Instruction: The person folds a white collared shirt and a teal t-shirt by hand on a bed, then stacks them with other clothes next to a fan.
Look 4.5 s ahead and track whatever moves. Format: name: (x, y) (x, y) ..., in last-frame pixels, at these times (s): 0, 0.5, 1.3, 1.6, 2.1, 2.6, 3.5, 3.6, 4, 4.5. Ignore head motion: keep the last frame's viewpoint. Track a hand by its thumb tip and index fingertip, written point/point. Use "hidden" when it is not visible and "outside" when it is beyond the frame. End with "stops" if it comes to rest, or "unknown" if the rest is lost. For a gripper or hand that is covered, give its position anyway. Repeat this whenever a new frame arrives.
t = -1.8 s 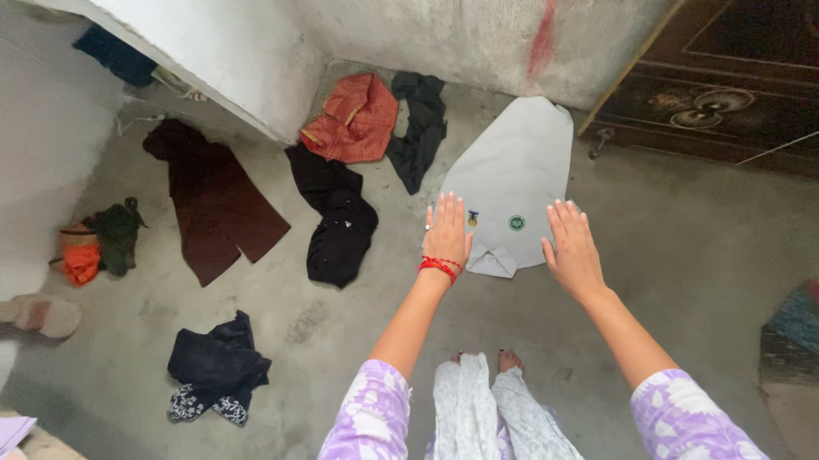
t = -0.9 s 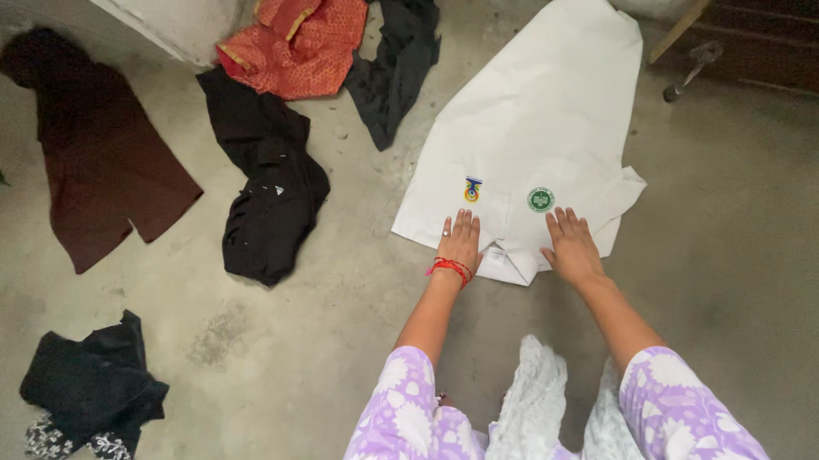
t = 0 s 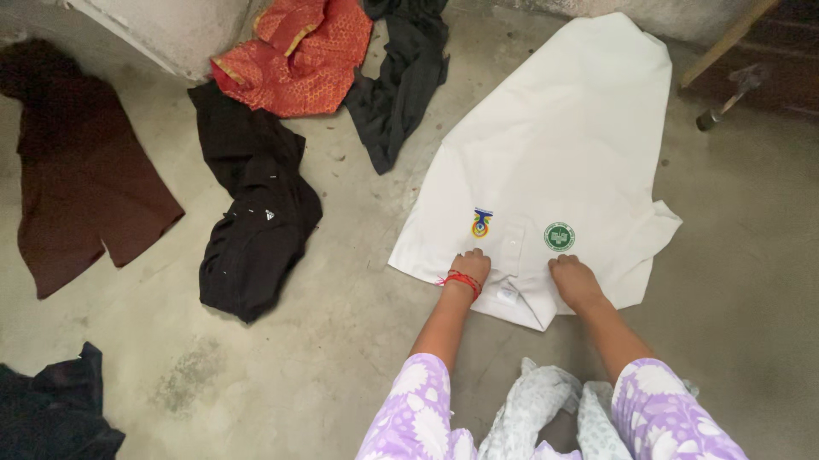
white collared polo shirt: (550, 172) (552, 163) (673, 251) (743, 329) outside outside outside outside hidden hidden
left hand: (479, 266)/(480, 265) (490, 209)/(487, 188) (556, 196)/(527, 196) (575, 217)/(547, 211) (636, 290)/(585, 276) outside/(646, 364) outside outside outside outside
right hand: (561, 275)/(555, 268) (593, 182)/(594, 175) (673, 152)/(666, 143) (701, 178)/(689, 172) (797, 237)/(776, 227) outside outside outside outside outside

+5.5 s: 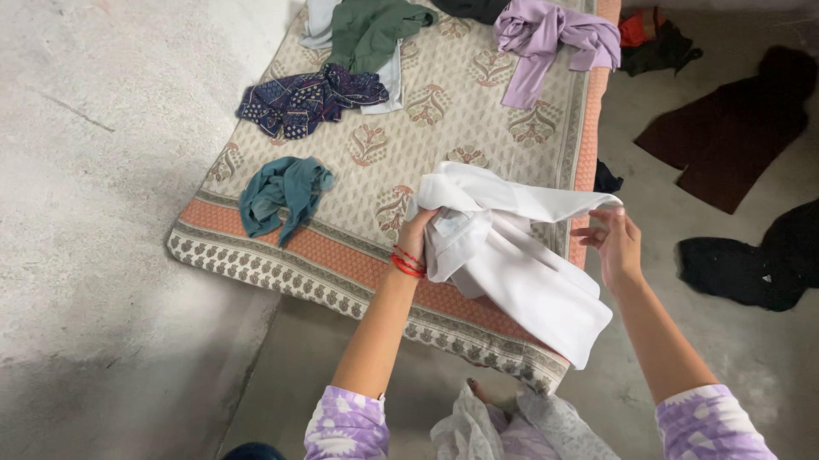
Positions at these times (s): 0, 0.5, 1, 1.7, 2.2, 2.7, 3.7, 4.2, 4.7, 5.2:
white collared polo shirt: (505, 256) (486, 249) (450, 185) (401, 142) (406, 149) (398, 141) (416, 163) stops
left hand: (434, 203)/(449, 195) (399, 203)/(407, 195) (356, 204)/(354, 195) (342, 185)/(325, 186) (366, 203)/(366, 208) (339, 205)/(338, 210) (359, 266)/(347, 261) (345, 247)/(344, 248) (348, 265)/(342, 260) (341, 229)/(336, 222)
right hand: (619, 209)/(595, 211) (539, 230)/(538, 228) (497, 100)/(494, 101) (422, 138)/(416, 129) (458, 175)/(448, 168) (472, 142)/(468, 145) (420, 229)/(412, 220) (423, 225)/(419, 224) (428, 229)/(421, 227) (374, 186)/(370, 181)

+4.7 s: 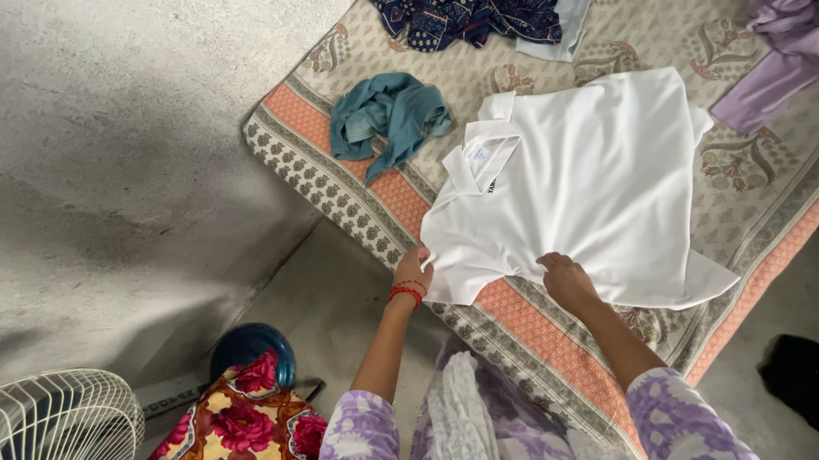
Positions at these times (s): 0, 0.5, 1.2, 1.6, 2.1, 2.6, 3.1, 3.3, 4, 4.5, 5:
white collared polo shirt: (586, 192) (575, 183) (550, 171) (532, 159) (519, 139) (528, 179) (525, 191) (526, 194) (539, 132) (523, 168) (515, 192)
left hand: (430, 264)/(426, 253) (439, 211)/(437, 198) (431, 199)/(427, 179) (402, 200)/(401, 194) (405, 133)/(406, 119) (437, 111)/(438, 102) (446, 153)/(437, 149) (442, 144)/(437, 137) (417, 125)/(412, 105) (381, 165)/(376, 156) (397, 238)/(388, 233)
right hand: (550, 275)/(541, 263) (514, 192)/(510, 178) (468, 139)/(466, 122) (420, 119)/(419, 101) (486, 122)/(485, 108) (565, 104)/(559, 89) (566, 158)/(572, 155) (569, 152)/(571, 151) (507, 147)/(507, 129) (437, 204)/(434, 184) (463, 263)/(458, 240)

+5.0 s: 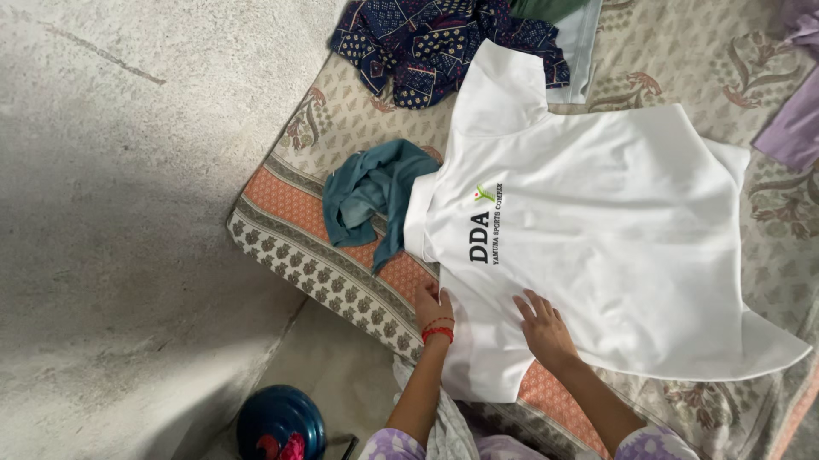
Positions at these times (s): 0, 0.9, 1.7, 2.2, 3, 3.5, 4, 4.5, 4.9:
white collared polo shirt: (582, 236) (629, 284) (657, 335) (706, 348) (761, 370) (749, 361) (752, 324) (757, 303) (737, 298)
left hand: (443, 288)/(430, 282) (478, 390)/(457, 374) (564, 459)/(574, 435) outside/(644, 459) outside outside outside outside outside
right hand: (525, 323)/(517, 296) (743, 430)/(732, 417) outside outside outside outside outside outside outside

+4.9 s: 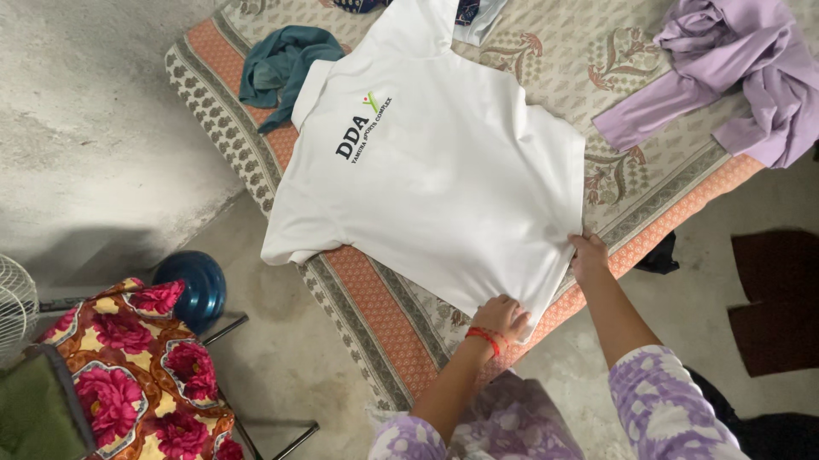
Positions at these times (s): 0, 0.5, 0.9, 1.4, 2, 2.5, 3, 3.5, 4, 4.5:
white collared polo shirt: (438, 179) (439, 174) (441, 166) (450, 163) (453, 168) (442, 169) (443, 159) (446, 150) (463, 152) (452, 151)
left hand: (530, 315)/(519, 316) (552, 272)/(550, 251) (559, 258)/(538, 246) (548, 259)/(551, 241) (535, 302)/(532, 268) (425, 277)/(422, 267) (309, 230)/(314, 227) (322, 155)/(305, 156) (390, 174)/(379, 159) (369, 195)/(363, 184)
right hand: (570, 231)/(572, 226) (572, 179)/(576, 174) (562, 131)/(559, 135) (613, 179)/(618, 154) (581, 225)/(574, 204) (503, 264)/(499, 248) (451, 302)/(448, 276) (487, 243)/(487, 240) (505, 234)/(505, 231) (479, 223)/(477, 210)

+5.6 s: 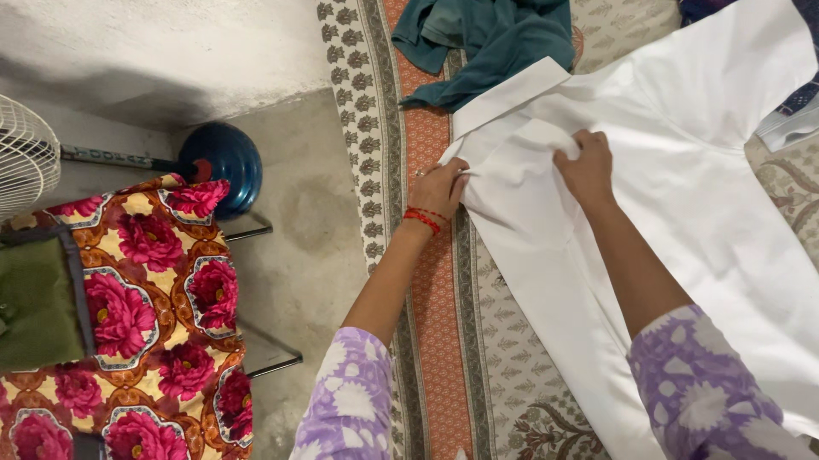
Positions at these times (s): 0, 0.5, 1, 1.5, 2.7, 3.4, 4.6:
white collared polo shirt: (653, 236) (654, 236) (664, 247) (713, 280) (719, 295) (711, 294) (680, 292)
left hand: (466, 175)/(465, 168) (473, 141)/(479, 133) (491, 173)/(484, 169) (570, 187)/(567, 168) (790, 219)/outside (729, 232)/(750, 228) (727, 299)/(747, 278)
right hand: (555, 154)/(571, 144) (587, 157)/(599, 136) (517, 246)/(504, 217) (600, 272)/(590, 251) outside (793, 412)/(807, 394) (812, 434)/outside

